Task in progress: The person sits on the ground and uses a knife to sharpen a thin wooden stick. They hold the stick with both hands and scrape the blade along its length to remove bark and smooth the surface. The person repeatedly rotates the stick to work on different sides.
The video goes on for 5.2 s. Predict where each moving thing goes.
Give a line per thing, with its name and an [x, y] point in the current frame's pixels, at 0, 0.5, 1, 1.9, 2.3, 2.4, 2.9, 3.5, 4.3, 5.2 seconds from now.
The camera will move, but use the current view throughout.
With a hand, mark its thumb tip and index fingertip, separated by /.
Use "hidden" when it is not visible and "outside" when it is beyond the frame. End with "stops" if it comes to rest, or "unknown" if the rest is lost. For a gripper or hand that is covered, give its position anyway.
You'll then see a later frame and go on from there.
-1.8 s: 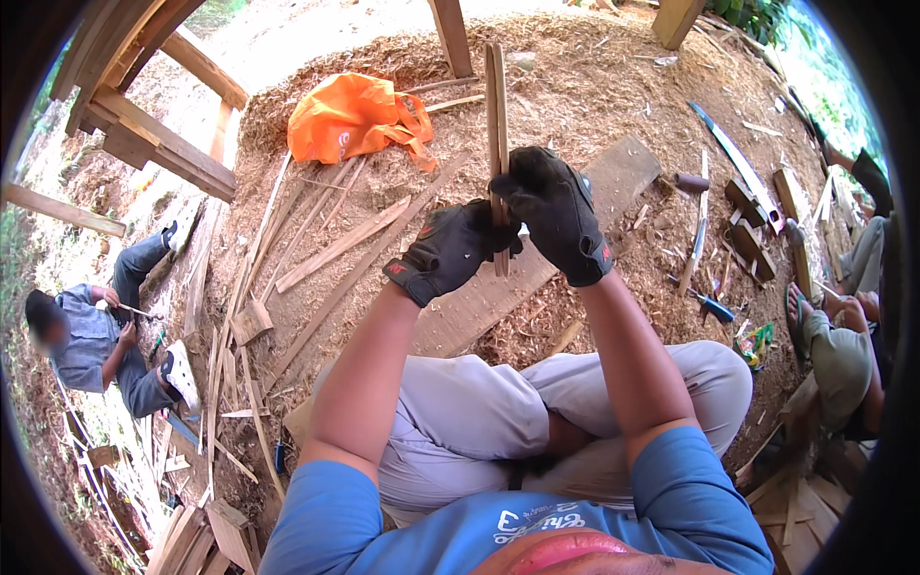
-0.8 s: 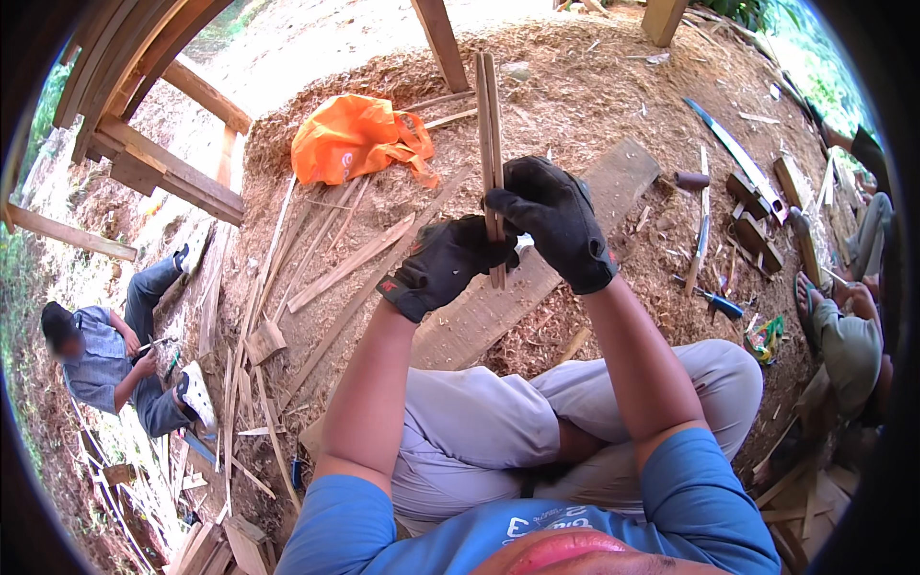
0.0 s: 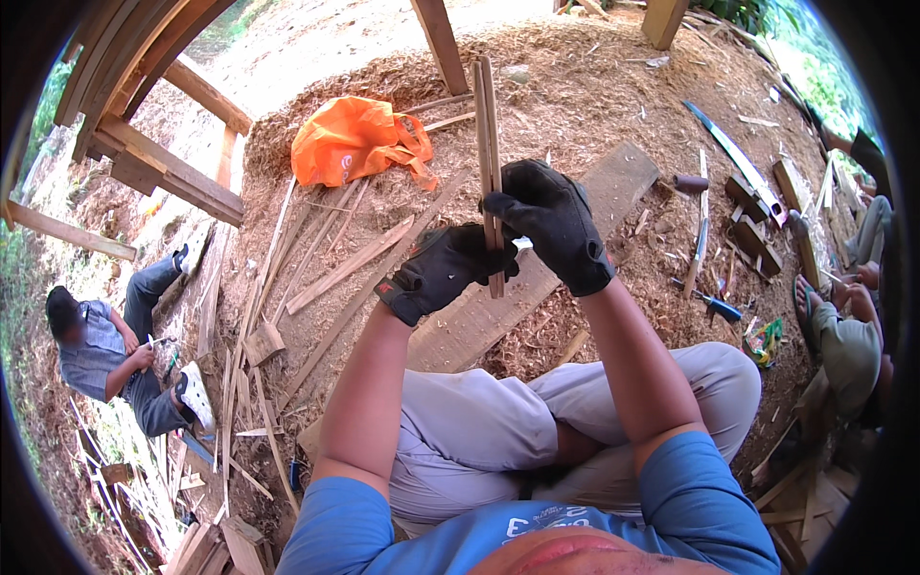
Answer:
thin wooden stick: [494, 174] [492, 177] [490, 182] [489, 184] [495, 191] [496, 199] [497, 209] [496, 210] [496, 206] [492, 200]
thin wooden stick: [486, 174] [483, 177] [481, 182] [480, 184] [486, 192] [488, 200] [490, 210] [490, 211] [488, 207] [486, 201]
left hand: [503, 261]/[515, 245] [506, 264]/[518, 252] stops

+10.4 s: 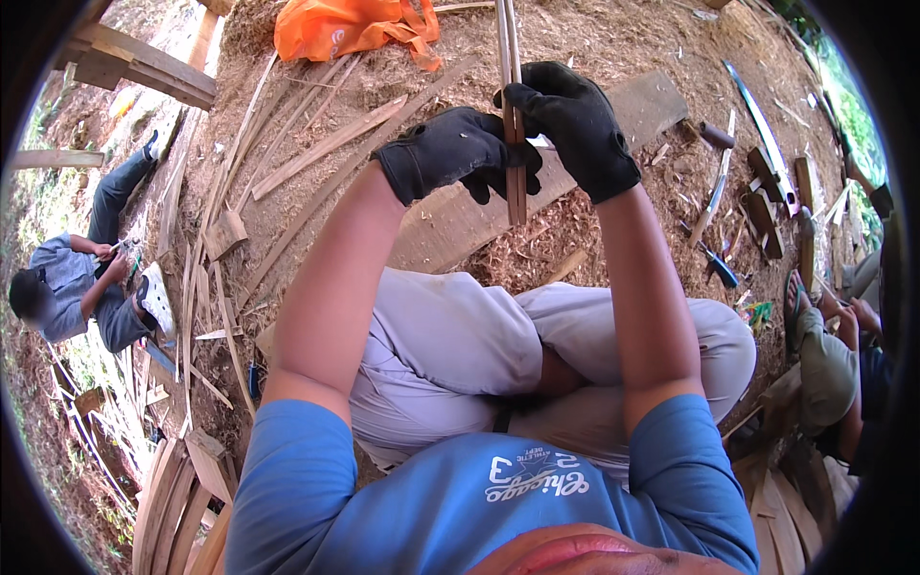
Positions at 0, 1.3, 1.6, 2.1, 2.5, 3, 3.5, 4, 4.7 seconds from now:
thin wooden stick: [516, 91] [515, 77] [514, 65] [523, 75] [606, 157] [621, 233] [602, 250] [606, 138] [563, 165]
thin wooden stick: [506, 91] [506, 76] [504, 64] [514, 74] [598, 155] [613, 230] [595, 246] [600, 137] [552, 164]
left hand: [529, 151]/[533, 161] [532, 152]/[523, 161] [531, 148]/[522, 153] [551, 150]/[552, 161] [603, 242]/[601, 251] [607, 300]/[598, 305] [596, 302]/[575, 312] [516, 62]/[539, 60] [558, 71]/[587, 86]
right hand: [513, 91]/[511, 91] [512, 98]/[516, 95] [513, 94]/[516, 88] [549, 93]/[540, 63] [613, 132]/[596, 102] [607, 215]/[613, 205] [593, 221]/[602, 213] [579, 130]/[593, 178] [528, 171]/[555, 213]

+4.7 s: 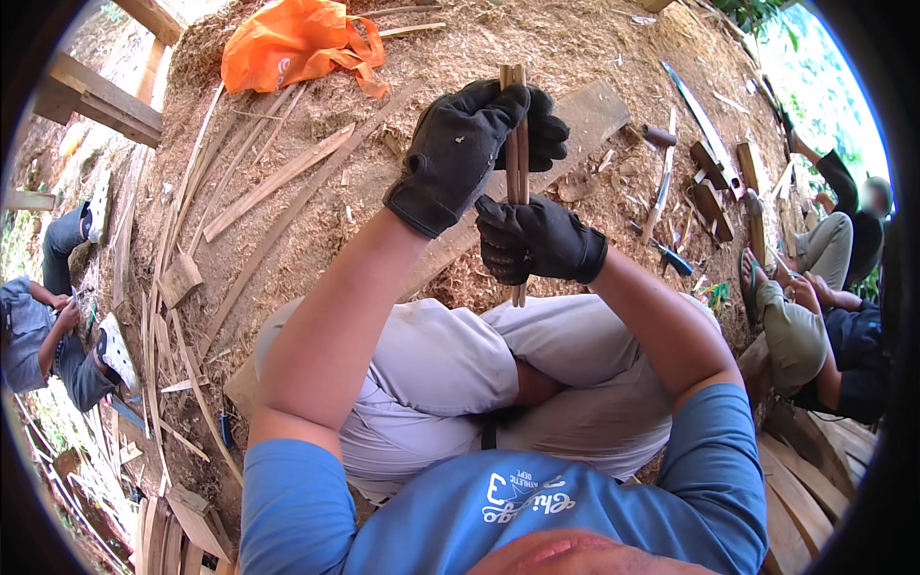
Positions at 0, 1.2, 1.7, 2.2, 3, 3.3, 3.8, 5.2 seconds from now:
thin wooden stick: [522, 184] [515, 195] [519, 206] [515, 206] [504, 192] [511, 178] [609, 101] [562, 114]
thin wooden stick: [512, 184] [503, 195] [509, 207] [505, 207] [493, 193] [501, 178] [604, 98] [557, 110]
small piece of sandpaper: [480, 167] [480, 167] [480, 167] [480, 167] [480, 167] [480, 167] [489, 164] [486, 187]
left hand: [516, 94]/[543, 105] [507, 91]/[520, 70] [505, 93]/[511, 77] [487, 98]/[501, 93] [486, 97]/[502, 94] [506, 100]/[520, 94] [494, 186]/[479, 171] [463, 177]/[471, 159]
right hand: [487, 193]/[516, 231] [482, 225]/[505, 242] [485, 218]/[511, 248] [486, 193]/[518, 231] [471, 204]/[501, 242] [477, 203]/[513, 245] [576, 104]/[581, 129] [526, 107]/[524, 134]

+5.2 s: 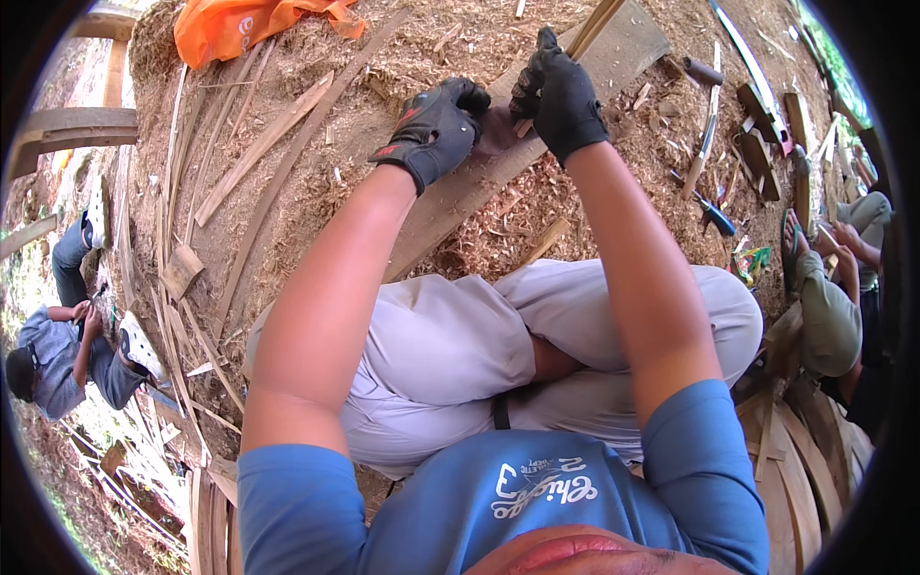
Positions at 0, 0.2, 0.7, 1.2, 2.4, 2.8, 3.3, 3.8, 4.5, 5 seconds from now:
thin wooden stick: [585, 40] [585, 42] [585, 40] [588, 39] [594, 19] [590, 21] [593, 43] [580, 20] [576, 41] [575, 24]
thin wooden stick: [579, 36] [581, 38] [581, 35] [583, 35] [606, 8] [603, 9] [605, 29] [593, 7] [588, 25] [586, 11]
small piece of sandpaper: [496, 131] [494, 121] [490, 113] [500, 106] [504, 114] [503, 118] [499, 121] [494, 121] [500, 118] [490, 121]
left hand: [466, 121]/[475, 97] [467, 110]/[488, 88] [480, 117]/[455, 104] [486, 91]/[472, 71] [485, 120]/[493, 79] [510, 120]/[505, 77] [504, 113]/[496, 74] [498, 112]/[491, 76] stops
right hand: [538, 32]/[538, 65] [543, 35]/[541, 64] [540, 28]/[533, 67] [549, 29]/[542, 60] [540, 11]/[538, 64] [543, 9]/[549, 57] [540, 31]/[544, 81] outside/[553, 57] [516, 35]/[535, 69] [531, 14]/[549, 49]

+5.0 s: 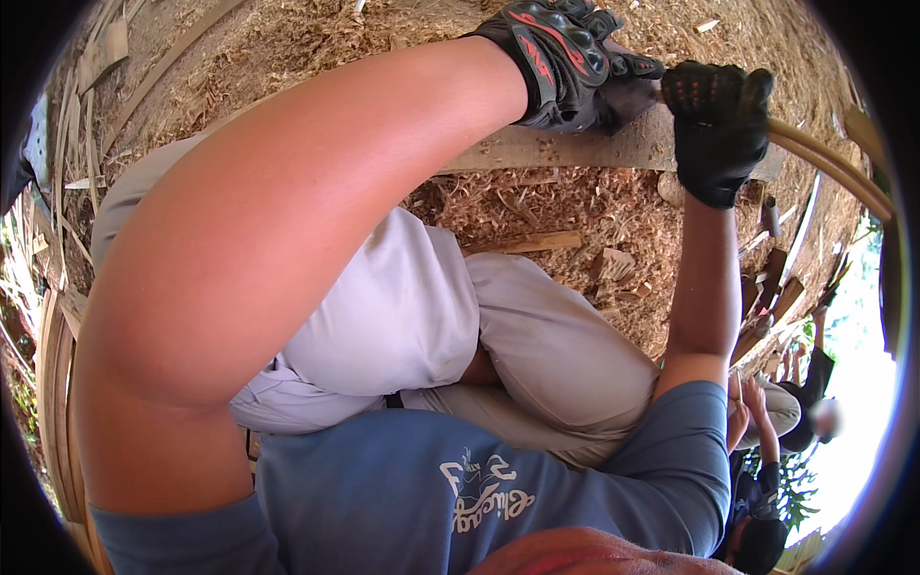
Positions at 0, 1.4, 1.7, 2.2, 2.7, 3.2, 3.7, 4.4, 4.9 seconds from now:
thin wooden stick: [791, 141] [774, 169] [760, 226] [776, 210] [756, 216] [749, 222] [749, 206] [761, 212] [766, 215]
thin wooden stick: [792, 132] [769, 162] [715, 155] stops
left hand: [640, 97]/[653, 57] [622, 117]/[646, 60] [621, 122]/[656, 68] [631, 135]/[660, 78] [617, 126]/[660, 81] [618, 123]/[660, 79] [612, 123]/[657, 82] [609, 131]/[661, 89] [611, 125]/[656, 83]
right hand: [769, 84]/[744, 117] [776, 135]/[738, 150] [751, 191]/[692, 203] [683, 130]/[676, 117] [656, 137]/[650, 122] [650, 135]/[644, 127] [644, 136]/[641, 131] [654, 136]/[649, 130] [657, 137]/[651, 127]

